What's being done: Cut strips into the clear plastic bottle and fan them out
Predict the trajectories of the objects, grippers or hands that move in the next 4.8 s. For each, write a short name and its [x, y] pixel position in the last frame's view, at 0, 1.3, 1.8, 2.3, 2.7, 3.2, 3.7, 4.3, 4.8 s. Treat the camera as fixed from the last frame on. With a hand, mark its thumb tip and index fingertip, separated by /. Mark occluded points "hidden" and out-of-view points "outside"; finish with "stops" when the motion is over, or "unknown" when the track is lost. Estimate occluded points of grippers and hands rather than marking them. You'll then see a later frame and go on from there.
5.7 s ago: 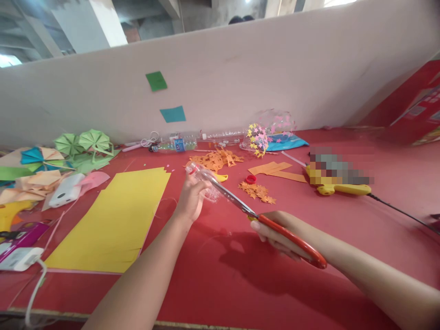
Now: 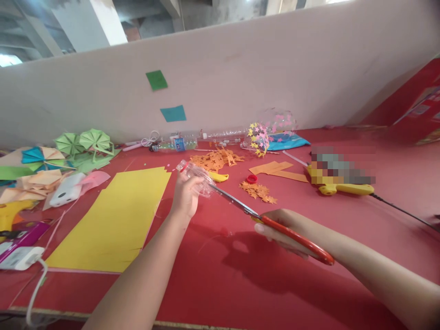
clear plastic bottle top: [197, 178] [205, 179] [204, 179] [209, 181] [208, 181] [212, 183] stops
left hand: [204, 177]/[195, 166] [213, 182]/[202, 170] [212, 181]/[199, 168] [217, 184]/[206, 170] [216, 184]/[206, 171] [221, 186]/[208, 165] stops
right hand: [250, 233]/[277, 239] [248, 231]/[269, 240] [246, 230]/[272, 238] [245, 226]/[269, 238] stops

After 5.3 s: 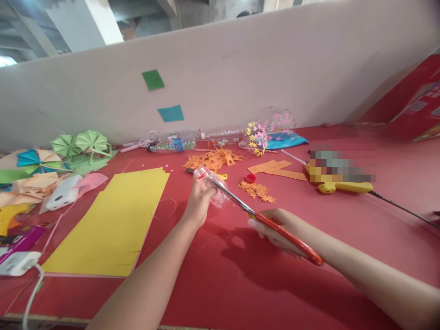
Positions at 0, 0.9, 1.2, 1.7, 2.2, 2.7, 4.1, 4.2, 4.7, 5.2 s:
clear plastic bottle top: [212, 185] [212, 186] [196, 177] [195, 175] [205, 174] [200, 167] [244, 184] [242, 177] [229, 173] [233, 172]
scissors with red and yellow handles: [258, 217] [257, 217] [260, 209] [250, 209] [226, 207] [229, 213] stops
left hand: [220, 186]/[208, 170] [214, 185]/[205, 173] [185, 169]/[189, 168] [182, 164]/[190, 167] [194, 168]/[198, 167] [196, 169]/[201, 178] [243, 202]/[236, 188] [240, 196]/[238, 187] [235, 187]/[230, 186] [239, 189]/[233, 186]
right hand: [242, 227]/[267, 238] [243, 225]/[267, 234] [249, 213]/[273, 218] [250, 217]/[259, 222] [232, 211]/[233, 204] [219, 233]/[217, 238] [236, 186]/[239, 173] [243, 179]/[246, 164] [238, 188]/[233, 180] [241, 192]/[237, 188]

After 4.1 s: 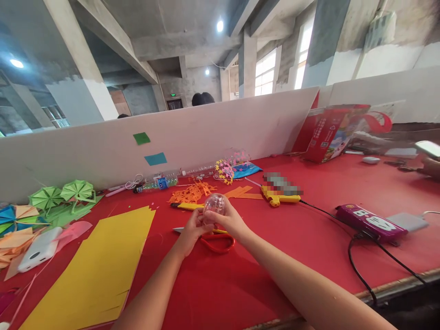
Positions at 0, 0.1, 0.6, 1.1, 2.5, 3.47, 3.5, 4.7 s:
clear plastic bottle top: [214, 208] [212, 203] [203, 202] [206, 201] [205, 201] [207, 202] stops
left hand: [214, 222]/[210, 212] [212, 217]/[211, 212] [208, 211]/[207, 212] [211, 212]/[209, 212] stops
right hand: [207, 210]/[209, 200] [211, 204]/[213, 193] [211, 212]/[207, 206] [213, 215]/[211, 212] [212, 216]/[206, 217] [215, 214]/[209, 205] stops

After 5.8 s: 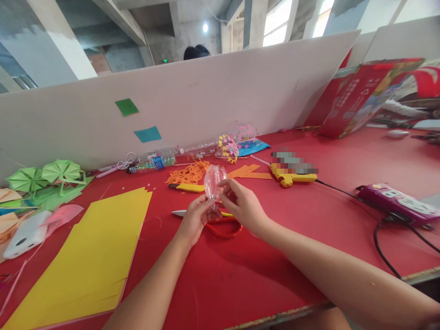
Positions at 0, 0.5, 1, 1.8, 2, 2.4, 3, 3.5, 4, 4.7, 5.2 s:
right hand: [222, 196]/[217, 189] [221, 198]/[215, 184] [219, 199]/[219, 199] [219, 200]/[215, 201] [221, 196]/[215, 193] [223, 195]/[215, 190] [222, 196]/[216, 185] [223, 195]/[215, 180] [224, 193]/[219, 190] [224, 197]/[222, 197] [223, 196]/[222, 197]

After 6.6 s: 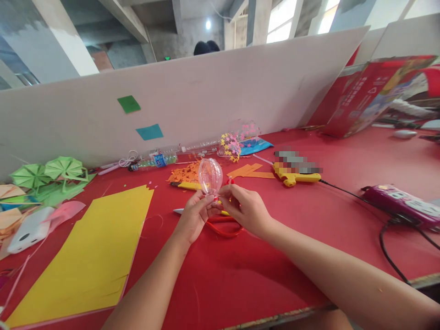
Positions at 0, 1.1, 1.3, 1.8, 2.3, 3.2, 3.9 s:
clear plastic bottle top: [210, 180] [214, 182] stops
left hand: [216, 195]/[214, 191] [219, 197]/[219, 195] [219, 198]/[220, 200] [219, 197]/[221, 202] [223, 201]/[225, 201] [224, 200]/[224, 201] [220, 198]/[221, 201]
right hand: [224, 198]/[220, 197] [224, 194]/[221, 186] [224, 193]/[223, 188] [223, 194]/[223, 191] [226, 188]/[231, 184] [227, 191]/[222, 177] [222, 199]/[221, 201]

